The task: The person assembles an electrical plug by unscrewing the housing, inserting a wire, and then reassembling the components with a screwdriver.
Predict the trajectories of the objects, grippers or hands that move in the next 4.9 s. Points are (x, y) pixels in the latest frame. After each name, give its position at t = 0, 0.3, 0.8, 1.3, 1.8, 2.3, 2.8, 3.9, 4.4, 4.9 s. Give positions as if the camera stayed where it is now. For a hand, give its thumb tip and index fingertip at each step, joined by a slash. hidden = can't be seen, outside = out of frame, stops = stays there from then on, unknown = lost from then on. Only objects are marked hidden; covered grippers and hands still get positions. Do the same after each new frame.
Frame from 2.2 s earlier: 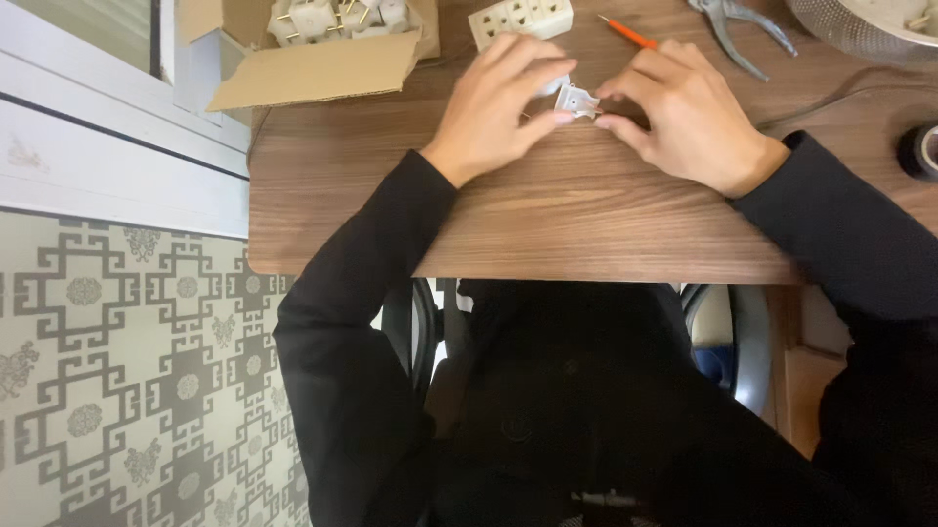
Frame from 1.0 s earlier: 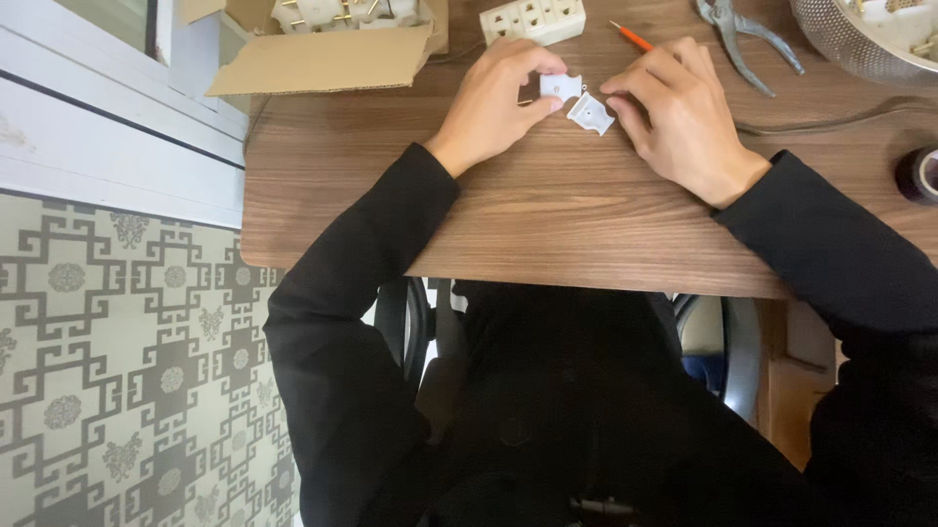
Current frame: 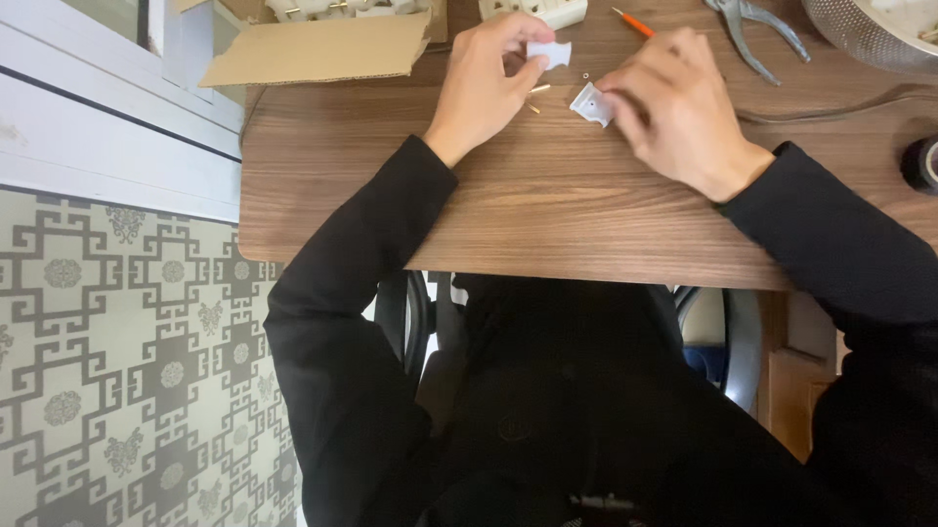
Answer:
brass plug pin: (533, 110) (528, 102) (594, 71) (667, 37) (591, 89) (585, 93) hidden hidden hidden hidden
left hand: (544, 59)/(554, 44) (527, 57)/(536, 54) (535, 61)/(533, 45) (595, 117)/(593, 78) (590, 98)/(593, 94) (572, 94)/(576, 97) (568, 97)/(568, 104) (575, 102)/(571, 104) (582, 117)/(583, 99) (583, 126)/(584, 95)
right hand: (604, 97)/(604, 94) (542, 143)/(533, 114) (587, 156)/(550, 149) (679, 30)/(677, 38) (596, 86)/(603, 82) (606, 118)/(606, 91) (597, 125)/(586, 94) (603, 116)/(598, 105) stops

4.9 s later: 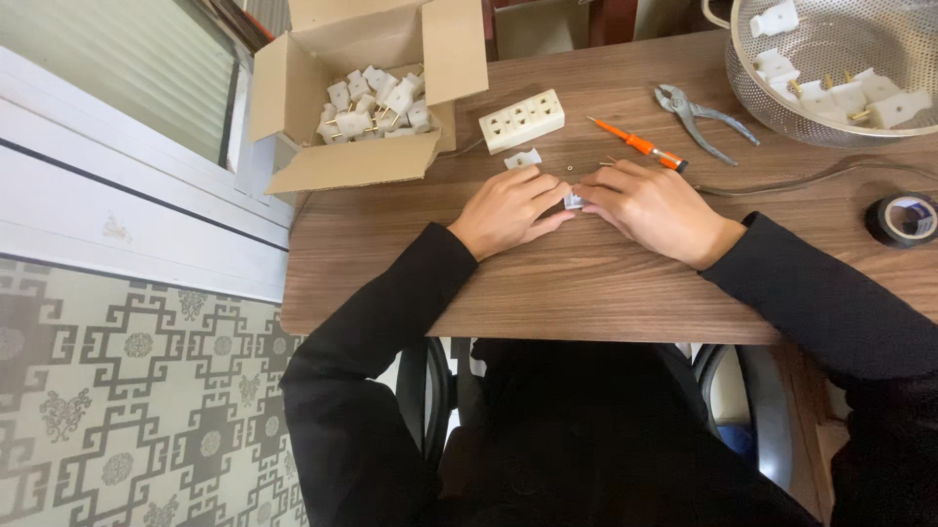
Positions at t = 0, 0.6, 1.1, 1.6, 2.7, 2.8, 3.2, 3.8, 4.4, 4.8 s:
brass plug pin: hidden hidden (529, 181) (532, 181) (530, 174) (537, 178) (567, 196) (571, 195) (568, 199) (568, 203)
left hand: (569, 214)/(567, 190) (572, 213)/(568, 192) (497, 152)/(518, 129) (524, 183)/(518, 172) (526, 180)/(530, 174) (533, 179)/(540, 171) (570, 202)/(567, 191) (565, 198)/(567, 193) (561, 198)/(564, 200) (559, 202)/(562, 202)
right hand: (585, 207)/(584, 198) (585, 209)/(584, 195) (581, 202)/(585, 179) (593, 196)/(591, 182) (594, 194)/(594, 185) (593, 191)/(592, 181) (579, 205)/(577, 198) (583, 198)/(582, 196) (593, 182)/(587, 180) (581, 204)/(583, 195)

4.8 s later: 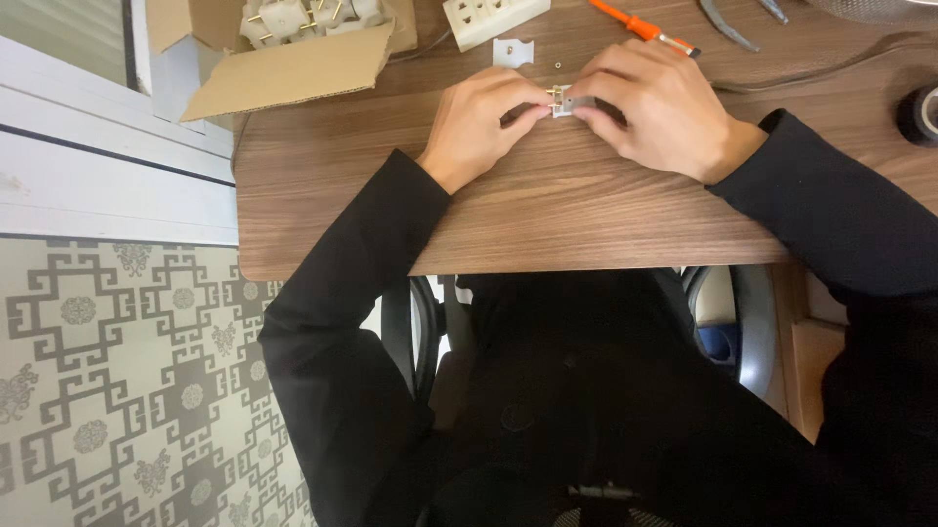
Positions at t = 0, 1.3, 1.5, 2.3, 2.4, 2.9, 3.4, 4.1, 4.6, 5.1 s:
white plug housing cover half: (513, 53) (513, 53) (513, 53) (518, 53) (518, 51) (520, 66) (517, 65) (560, 88) (572, 80) (569, 80)
left hand: (547, 106)/(550, 106) (554, 112)/(544, 112) (556, 108)/(544, 112) (506, 64)/(512, 36) (509, 67)/(514, 45) (512, 81)/(517, 68) (511, 82)/(515, 66) (559, 108)/(552, 76) (558, 94)/(553, 47) (556, 96)/(550, 41)
right hand: (574, 107)/(576, 96) (604, 104)/(571, 105) (604, 103)/(576, 102) (599, 71)/(594, 63) (598, 76)/(599, 71) (601, 69)/(601, 71) (599, 74)/(597, 78) (576, 105)/(573, 101) (586, 94)/(580, 92) (579, 102)/(581, 102)

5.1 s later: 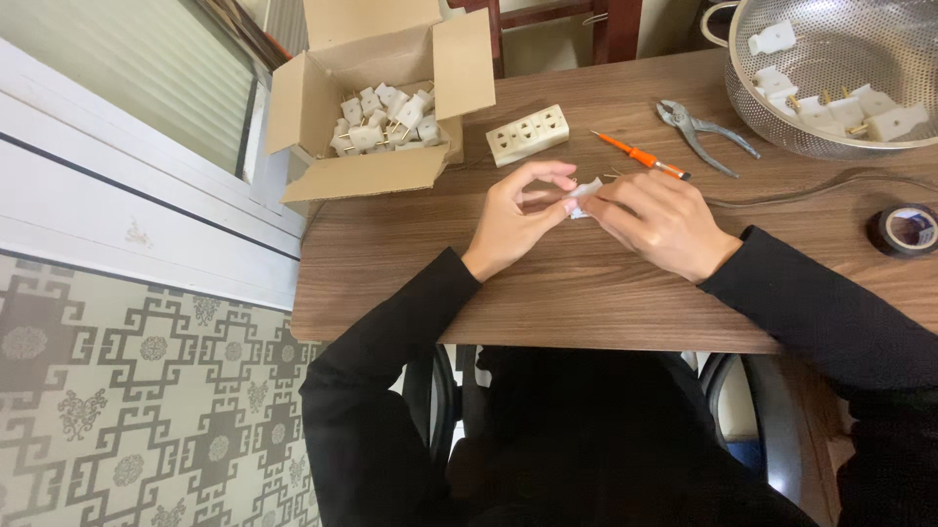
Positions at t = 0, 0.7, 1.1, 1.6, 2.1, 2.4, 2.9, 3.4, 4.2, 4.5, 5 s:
white plug housing cover half: (583, 192) (560, 175) (559, 177) (571, 187) (579, 204) (579, 209) (588, 191) (590, 205) (580, 206) (582, 202) (588, 204)
brass plug pin: (564, 214) (564, 214) (564, 214) (564, 214) (564, 214) (564, 214) (564, 214) (564, 214) (562, 213) (566, 211) (585, 208)
left hand: (574, 203)/(570, 165) (545, 175)/(559, 163) (545, 173)/(558, 158) (557, 183)/(565, 162) (573, 203)/(574, 167) (577, 205)/(576, 165) (556, 179)/(563, 168) (572, 230)/(571, 185) (578, 220)/(572, 197) (581, 217)/(574, 198) (594, 219)/(590, 192)
right hand: (592, 208)/(594, 209) (638, 209)/(644, 204) (638, 203)/(643, 203) (599, 201)/(599, 180) (578, 218)/(574, 190) (576, 217)/(574, 199) (596, 198)/(590, 180) (585, 216)/(584, 200) (594, 215)/(578, 202) (585, 217)/(579, 197) (588, 209)/(596, 196)

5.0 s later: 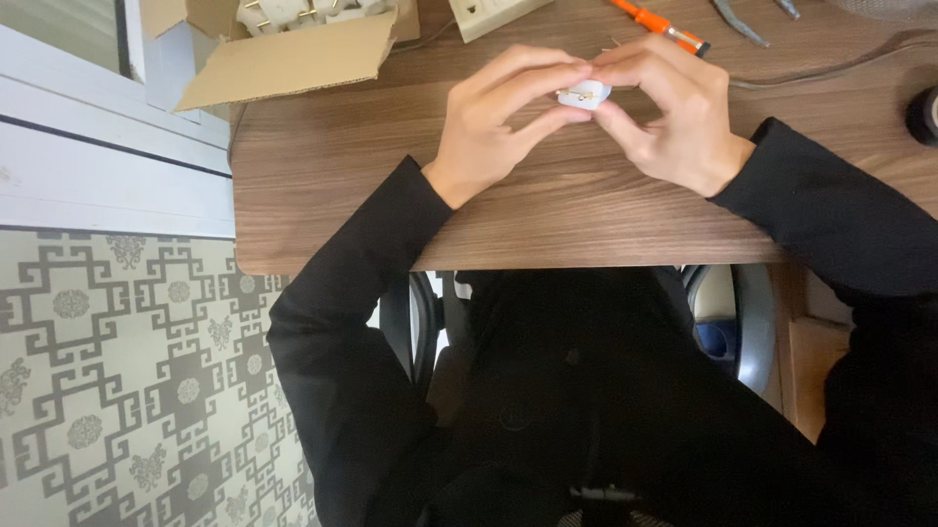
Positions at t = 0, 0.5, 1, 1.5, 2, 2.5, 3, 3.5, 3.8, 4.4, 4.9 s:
white plug housing base half: (583, 98) (582, 107) (581, 69) (581, 70) (583, 99) (571, 87) (525, 34) (528, 43) (553, 64) (575, 95) (570, 96)
white plug housing cover half: (585, 89) (583, 100) (577, 64) (578, 65) (578, 95) (571, 81) (525, 31) (529, 40) (554, 61) (575, 92) (570, 93)
brass plug pin: (564, 92) (558, 103) (569, 80) (581, 54) (592, 95) (550, 41) outside (521, 2) (542, 20) (570, 50) (568, 51)
brass plug pin: (582, 97) (577, 106) (570, 92) (563, 78) (566, 112) (527, 57) (492, 7) (500, 12) (523, 33) (550, 58) (548, 58)
left hand: (591, 111)/(589, 73) (585, 114)/(584, 90) (591, 108)/(579, 44) (576, 89)/(583, 27) (588, 119)/(579, 80) (571, 95)/(577, 66) (511, 25)/outside (522, 32)/outside (547, 56)/(547, 30) (567, 75)/(575, 62) (564, 73)/(573, 63)
right hand: (584, 96)/(595, 77) (585, 108)/(594, 93) (583, 83)/(598, 62) (587, 72)/(603, 62) (594, 98)/(596, 68) (588, 94)/(597, 66) (638, 33)/(632, 28) (635, 86)/(636, 84) (603, 61)/(608, 63) (574, 77)/(579, 70) (580, 83)/(574, 78)

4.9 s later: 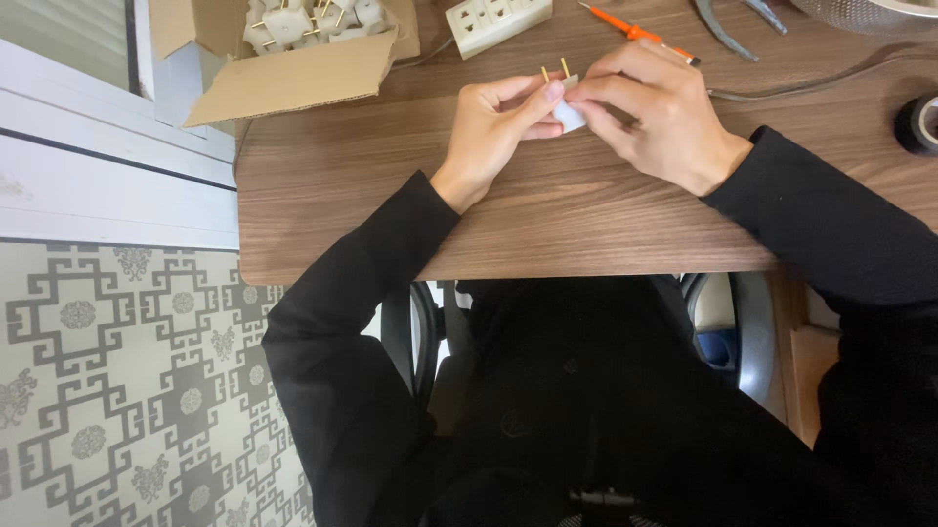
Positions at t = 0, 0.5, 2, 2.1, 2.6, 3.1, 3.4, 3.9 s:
white plug housing base half: (567, 110) (555, 96) (562, 68) (541, 40) (512, 34) (533, 53) (560, 78) (555, 69)
white plug housing cover half: (567, 107) (555, 92) (561, 72) (543, 44) (514, 37) (535, 56) (560, 82) (555, 73)
brass plug pin: (564, 67) (556, 52) hidden hidden outside (534, 9) (570, 35) (557, 24)
brass plug pin: (545, 75) (535, 61) hidden hidden outside (553, 16) (588, 41) (578, 30)
left hand: (561, 88)/(569, 78) (551, 70)/(553, 54) (562, 85)/(558, 65) (539, 55)/(531, 43) (498, 31)/(511, 29) (518, 48)/(530, 60) (547, 71)/(562, 78) (539, 69)/(553, 79)
right hand: (576, 97)/(571, 93) (571, 115)/(571, 97) (587, 73)/(584, 40) (582, 74)/(578, 57) (562, 79)/(560, 67) (575, 76)/(590, 65) (569, 75)/(578, 64) (570, 81)/(565, 65)

